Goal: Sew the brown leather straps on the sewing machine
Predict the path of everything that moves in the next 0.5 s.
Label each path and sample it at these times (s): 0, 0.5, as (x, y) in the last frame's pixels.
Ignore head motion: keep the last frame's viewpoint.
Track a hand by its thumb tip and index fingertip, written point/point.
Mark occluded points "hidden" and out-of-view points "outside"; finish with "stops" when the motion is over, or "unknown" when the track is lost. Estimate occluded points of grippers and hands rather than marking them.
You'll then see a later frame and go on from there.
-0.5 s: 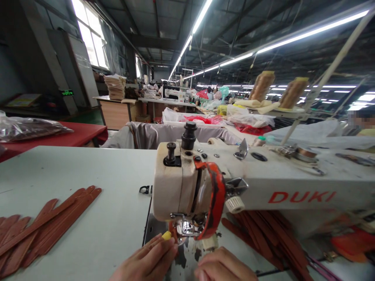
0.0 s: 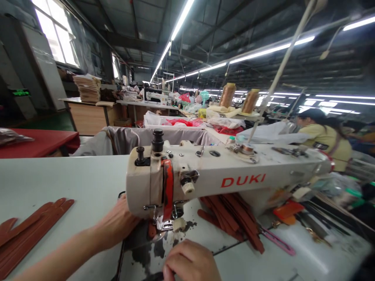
right hand: (173, 267)/(167, 277) outside/(127, 280)

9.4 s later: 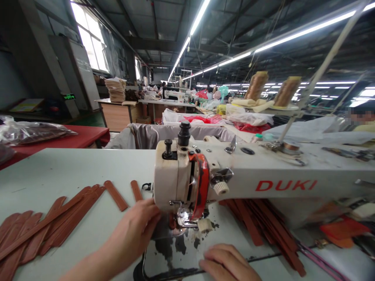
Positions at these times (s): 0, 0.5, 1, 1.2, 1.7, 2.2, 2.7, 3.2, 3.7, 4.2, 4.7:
brown leather strap: (172, 221) (172, 236) (172, 253) (174, 247) (174, 241) (174, 234) (174, 221) (152, 211) (133, 202) stops
brown leather strap: hidden hidden hidden hidden hidden hidden (266, 220) (259, 263) (270, 262) outside (183, 278)

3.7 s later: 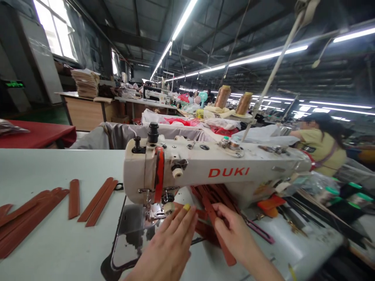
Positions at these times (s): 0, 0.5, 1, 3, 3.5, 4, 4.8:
brown leather strap: (220, 233) (250, 237) (148, 258) (145, 218) (131, 253) (143, 236) (143, 241)
left hand: (188, 247)/(203, 220) (210, 251)/(210, 214) (97, 257)/(124, 236) (138, 202)/(138, 210) (141, 236)/(136, 213) (127, 238)/(138, 234) (131, 244)/(152, 221)
right hand: (217, 218)/(208, 216) (240, 218)/(231, 217) (153, 259)/(141, 259) (199, 225)/(190, 212) unknown

